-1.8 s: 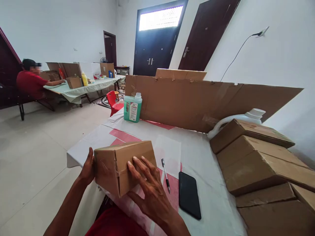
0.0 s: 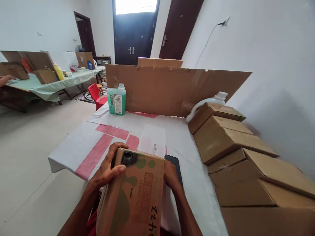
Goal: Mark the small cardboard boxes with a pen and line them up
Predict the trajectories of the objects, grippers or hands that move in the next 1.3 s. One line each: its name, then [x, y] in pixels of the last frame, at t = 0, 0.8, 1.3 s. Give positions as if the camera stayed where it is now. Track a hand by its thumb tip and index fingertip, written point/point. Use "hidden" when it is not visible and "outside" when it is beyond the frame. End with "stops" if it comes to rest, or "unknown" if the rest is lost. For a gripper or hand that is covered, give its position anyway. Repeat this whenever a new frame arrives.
pen: hidden [181, 162] [153, 150]
left hand: [124, 167]/[126, 149] [125, 176]/[125, 151] [120, 167]/[121, 149]

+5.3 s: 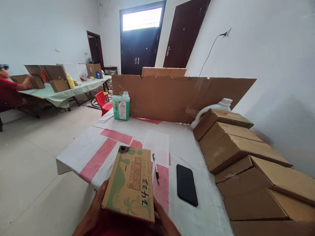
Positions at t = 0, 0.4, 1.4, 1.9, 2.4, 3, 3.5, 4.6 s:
coconut-print cardboard box: [130, 184] [124, 146] [115, 114] stops
narrow cardboard box with white label: [271, 229] [271, 229] [271, 229] [271, 229] outside [141, 157] [137, 153] [146, 191]
left hand: [106, 185]/[116, 178] [97, 158]/[107, 151] [109, 115]/[107, 115] unknown
right hand: [151, 228]/[149, 195] [144, 165]/[143, 152] unknown

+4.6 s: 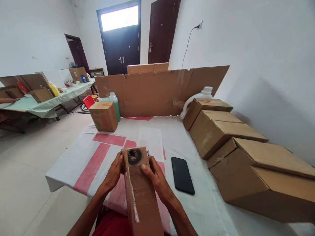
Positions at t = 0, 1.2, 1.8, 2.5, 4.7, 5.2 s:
narrow cardboard box with white label: [142, 193] [130, 196] [129, 194] [135, 187] [125, 192] [128, 190]
pen: [149, 153] [183, 159] [169, 154] [154, 165] stops
black smartphone: [183, 175] [183, 175] [183, 175] [180, 168] [145, 176] [181, 174]
left hand: [123, 153]/[128, 151] [136, 169]/[134, 152] [136, 172]/[132, 151] [133, 166]/[131, 150] [130, 166]/[129, 150] [125, 158]/[125, 148]
right hand: [143, 163]/[142, 165] [160, 156]/[160, 158] [149, 154]/[149, 157] [173, 171]/[179, 170] [154, 164]/[136, 167] [186, 166]/[186, 176]

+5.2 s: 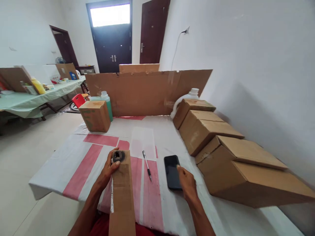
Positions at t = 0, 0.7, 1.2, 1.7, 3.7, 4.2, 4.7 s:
narrow cardboard box with white label: [122, 193] [117, 188] [105, 175] [92, 148] [94, 123] stops
flat square cardboard box: [268, 188] [268, 188] [268, 188] hidden [247, 186] [142, 159] [112, 150]
left hand: [119, 160]/[119, 149] [102, 181]/[109, 171] [73, 174]/[89, 157] [96, 163]/[91, 156] [212, 191]/[198, 166] [119, 156]/[127, 152] [103, 156]/[107, 154]
right hand: [177, 163]/[177, 173] [139, 188]/[138, 173] [117, 170]/[116, 165] [103, 157]/[105, 155] [286, 210]/[263, 192] [153, 197]/[159, 177] [128, 165]/[127, 150]

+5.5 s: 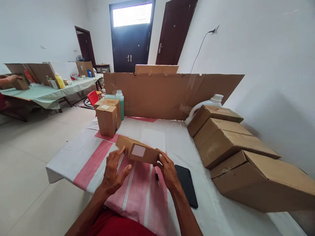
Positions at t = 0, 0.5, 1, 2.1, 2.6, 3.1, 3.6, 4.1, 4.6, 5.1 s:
flat square cardboard box: [139, 151] [134, 135] [133, 183] [141, 206] [137, 210] [142, 205] [142, 211] [143, 206] stops
pen: [157, 177] [157, 177] [157, 177] [157, 177] [157, 177] [153, 160] [161, 182] [184, 164] [167, 161] [169, 166]
left hand: [129, 164]/[125, 147] [123, 145]/[120, 129] [126, 170]/[119, 151] [134, 187]/[126, 163] [126, 182]/[123, 168] [134, 194]/[126, 163] [136, 201]/[130, 163] [136, 199]/[128, 163] [137, 191]/[127, 161] [136, 192]/[126, 162]
right hand: [159, 153]/[154, 148] [137, 147]/[144, 136] [149, 170]/[143, 173] [155, 168]/[159, 162] [144, 177]/[147, 166] [157, 171]/[160, 174] [148, 177]/[143, 176] [172, 161]/[169, 165] [164, 171]/[167, 172] [178, 178]/[183, 182]

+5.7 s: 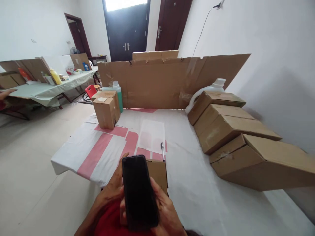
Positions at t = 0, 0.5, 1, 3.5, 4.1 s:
flat square cardboard box: [157, 176] [156, 177] [158, 177] [98, 123] [98, 123]
black smartphone: [140, 192] [136, 189] [143, 191] [189, 171] [189, 171]
right hand: [149, 176]/[127, 186] [145, 178]/[123, 186] [151, 180]/[131, 183] [111, 139]/[114, 129] unknown

